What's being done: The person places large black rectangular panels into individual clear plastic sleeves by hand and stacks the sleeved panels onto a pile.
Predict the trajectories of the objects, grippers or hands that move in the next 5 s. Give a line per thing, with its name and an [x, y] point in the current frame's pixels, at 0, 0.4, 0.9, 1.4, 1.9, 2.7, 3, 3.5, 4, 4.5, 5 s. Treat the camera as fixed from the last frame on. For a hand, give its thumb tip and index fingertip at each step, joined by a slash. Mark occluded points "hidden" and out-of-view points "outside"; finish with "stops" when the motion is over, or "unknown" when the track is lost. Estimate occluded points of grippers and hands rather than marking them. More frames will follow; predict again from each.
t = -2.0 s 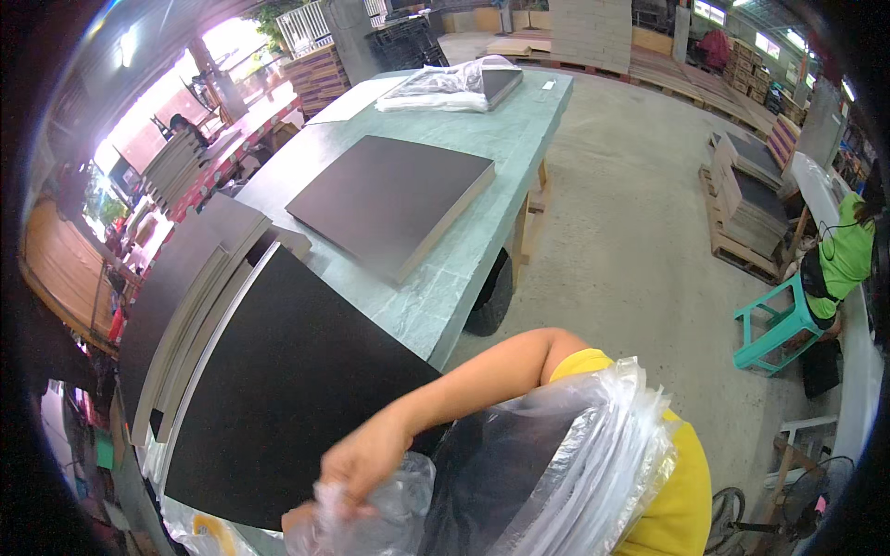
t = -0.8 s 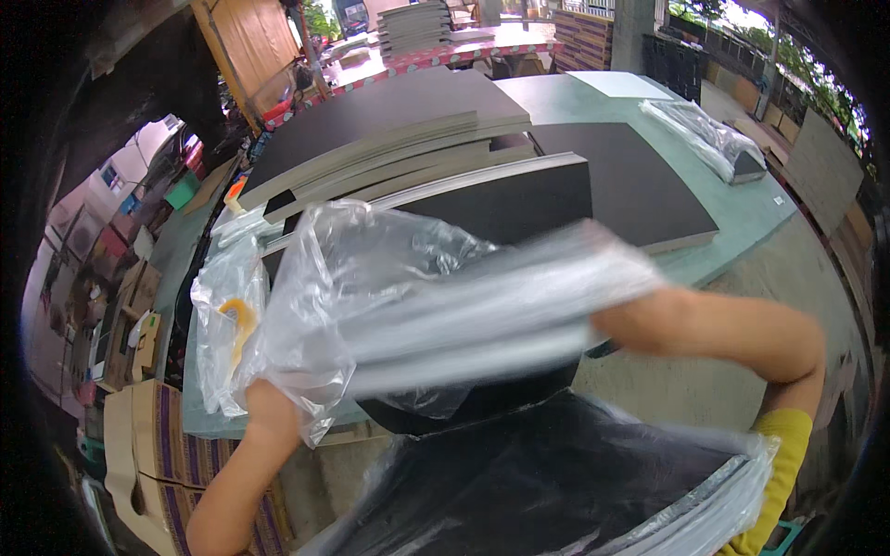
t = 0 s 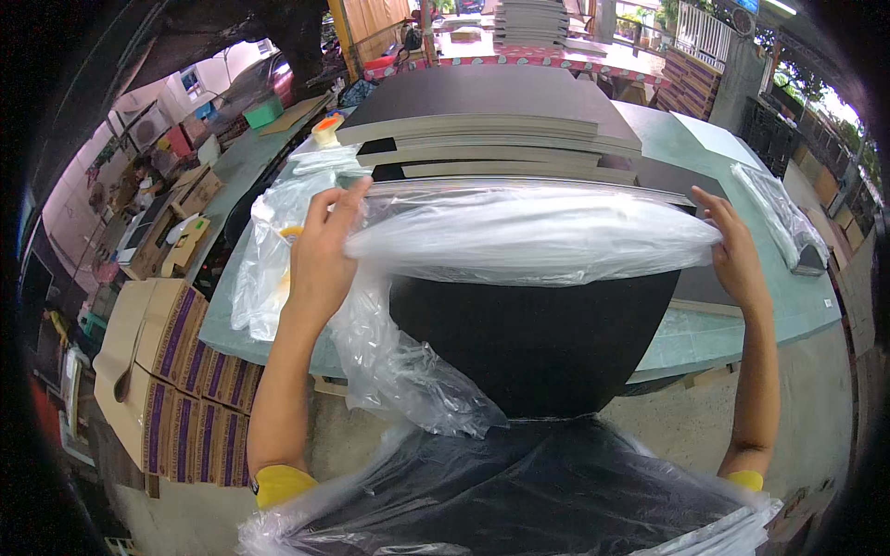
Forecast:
clear plastic sleeve: [531, 236] [528, 286] [540, 246] [495, 290] [507, 341] [567, 364] [527, 320] [513, 322] [509, 430] [454, 511] [529, 497]
black and white rectangular panel: [528, 320] [536, 327] [533, 319] [511, 337] [522, 386] [554, 383] [524, 324] [511, 326] [509, 435] [458, 514] [528, 501]
clear plastic sleeve: [403, 368] [402, 382] [411, 371] [407, 388] [409, 404] [369, 433] [396, 430] [409, 433] [339, 429] [384, 388] [490, 367]
left hand: [348, 240]/[364, 197] [359, 277]/[369, 226] [349, 235]/[373, 193] [348, 271]/[360, 223] [339, 303]/[338, 269] [295, 332]/[311, 318] [379, 394]/[378, 397] [411, 423]/[405, 425] [330, 367]/[324, 369] [460, 433]/[466, 428] [506, 334]/[512, 309]
right hand: [720, 249]/[699, 193] [727, 322]/[705, 282] [702, 259]/[681, 203] [726, 293]/[715, 238] [730, 319]/[733, 286] [712, 361]/[695, 331] [615, 406]/[610, 397] [609, 409]/[606, 404] [745, 330]/[698, 369] [568, 458]/[550, 444] [503, 394]/[496, 379]

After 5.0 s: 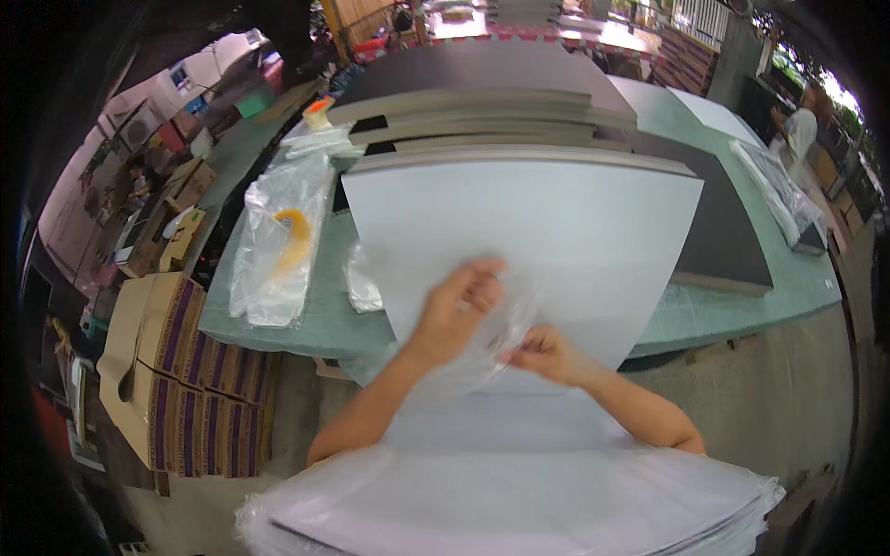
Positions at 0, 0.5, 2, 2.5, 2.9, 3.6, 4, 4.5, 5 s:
clear plastic sleeve: [487, 341] [486, 342] [452, 356] [463, 313] [541, 323] [573, 362] [663, 298] [617, 264] [610, 338]
left hand: [503, 306]/[508, 280] [464, 301]/[445, 275] [530, 364]/[519, 368] [346, 301]/[336, 287] [520, 368]/[503, 368] [507, 456]/[485, 446] [470, 436]/[473, 427] [415, 363]/[415, 361] [394, 441]/[390, 428]
right hand: [501, 368]/[494, 353] [540, 379]/[534, 349] [545, 322]/[540, 354] [596, 325]/[598, 340] [592, 329]/[576, 339] [610, 360]/[608, 345] [711, 230]/[702, 193] [688, 240]/[683, 207] [764, 256]/[758, 207]

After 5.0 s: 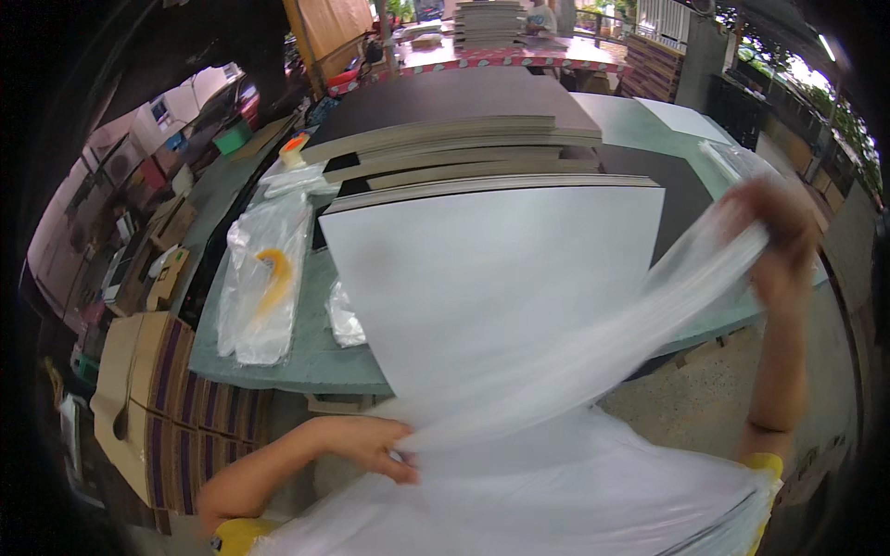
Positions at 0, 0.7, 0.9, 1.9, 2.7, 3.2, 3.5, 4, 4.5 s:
clear plastic sleeve: [584, 354] [502, 256] [510, 272] [546, 495] [507, 486] [502, 486] [506, 484] [514, 480] [506, 486]
black and white rectangular panel: [489, 285] [500, 311] [509, 328] [538, 488] [507, 489] [502, 489] [506, 488] [514, 484] [507, 490]
left hand: [387, 466]/[383, 454] [308, 265]/[323, 218] [296, 274]/[303, 254] [362, 528]/[404, 523] [372, 302]/[373, 303] [382, 290]/[383, 293] [389, 284]/[389, 288] [350, 234]/[350, 233] [379, 273]/[379, 262]
right hand: [731, 260]/[722, 213] [707, 248]/[688, 211] [726, 276]/[719, 246] [698, 455]/[657, 470] [561, 424]/[559, 418] stops

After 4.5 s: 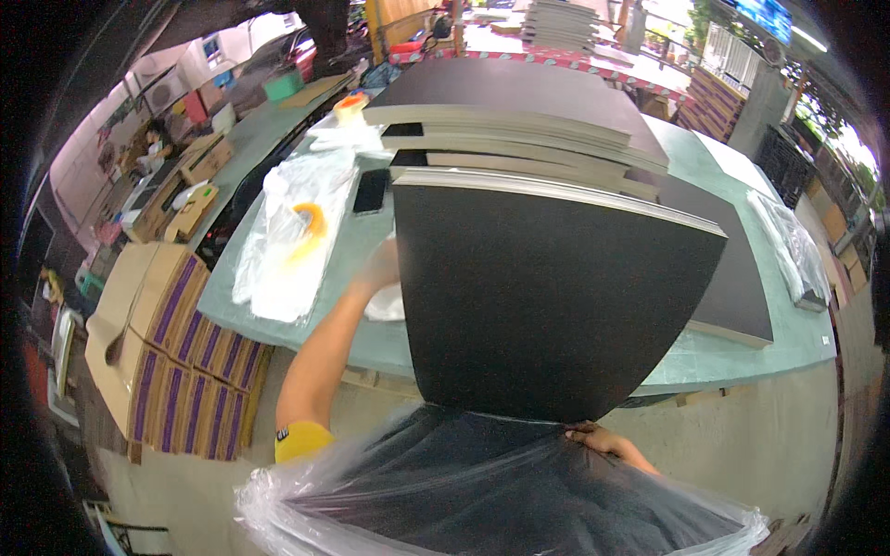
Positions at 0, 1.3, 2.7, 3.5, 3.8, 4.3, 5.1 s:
clear plastic sleeve: [494, 486] [520, 518] stops
black and white rectangular panel: [494, 491] [519, 522] stops
clear plastic sleeve: hidden [478, 422] [539, 329] [510, 358] [545, 391] [538, 418] [529, 415]
left hand: [414, 253]/[415, 241] [551, 425]/[535, 417] [481, 324]/[476, 334] [525, 388]/[504, 389] [302, 432]/[302, 430] [491, 384]/[483, 382] [538, 388]/[535, 386]
right hand: [566, 438]/[565, 434] [582, 399]/[572, 383] [617, 352]/[612, 355] [593, 347]/[583, 363] [697, 315]/[692, 316] [583, 372]/[581, 386] [561, 382]/[555, 381]

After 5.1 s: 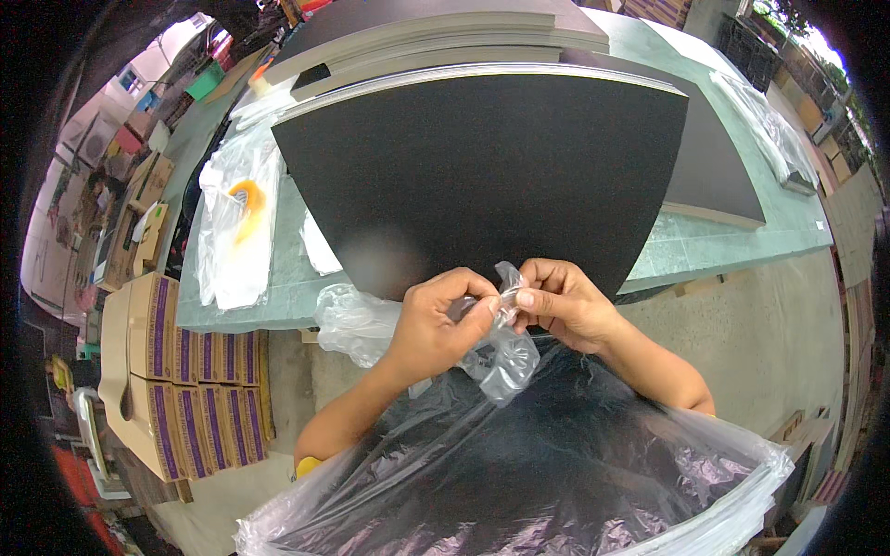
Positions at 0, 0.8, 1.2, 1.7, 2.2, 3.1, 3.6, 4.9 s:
clear plastic sleeve: [494, 341] [489, 341] [514, 295] [523, 323] [497, 312] [485, 252] [499, 299] [561, 148]
clear plastic sleeve: hidden hidden hidden hidden hidden [424, 341] [322, 303] [468, 307]
left hand: [496, 307]/[495, 305] [512, 312]/[505, 288] [472, 297]/[458, 248] [476, 325]/[484, 278] [523, 344]/[494, 341] [344, 287]/[345, 283] [504, 312]/[491, 314] [360, 281]/[343, 261]
right hand: [521, 296]/[517, 295] [510, 322]/[509, 310] [596, 233]/[579, 239] [584, 262]/[573, 232] [521, 294]/[523, 311] [639, 228]/[633, 234] [547, 326]/[535, 270] [704, 114]/[700, 98]

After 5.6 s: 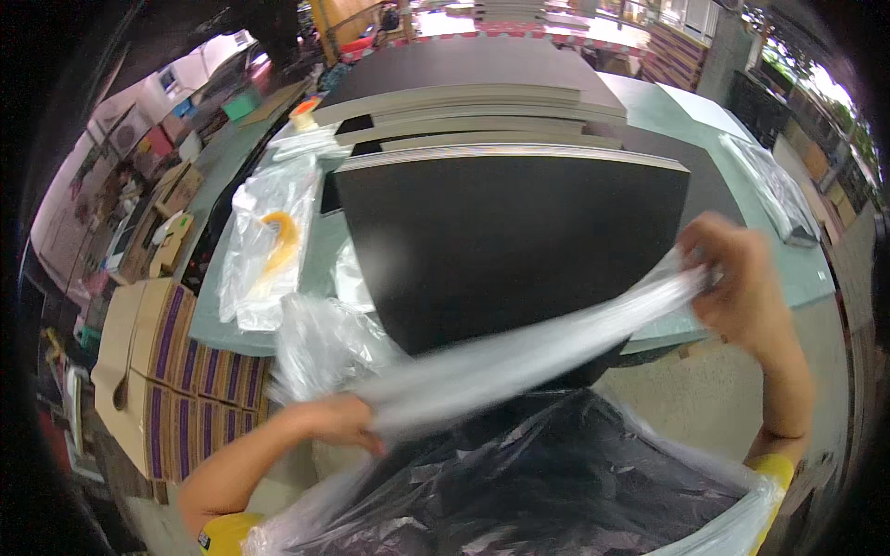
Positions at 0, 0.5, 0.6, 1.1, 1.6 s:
clear plastic sleeve: [535, 354] [513, 221] [522, 224] [529, 293] [516, 301]
black and white rectangular panel: [508, 250] [512, 281] [514, 279] [523, 305] [509, 342]
clear plastic sleeve: [331, 347] [343, 344] [344, 341] [367, 368] [350, 375]
left hand: [364, 424]/[353, 406] [311, 229]/[327, 168] [328, 224]/[354, 154] [327, 276]/[342, 217] [331, 308]/[345, 277]
right hand: [693, 279]/[694, 253] [707, 224]/[691, 166] [714, 227]/[697, 169] [755, 295]/[746, 250] [741, 325]/[734, 291]

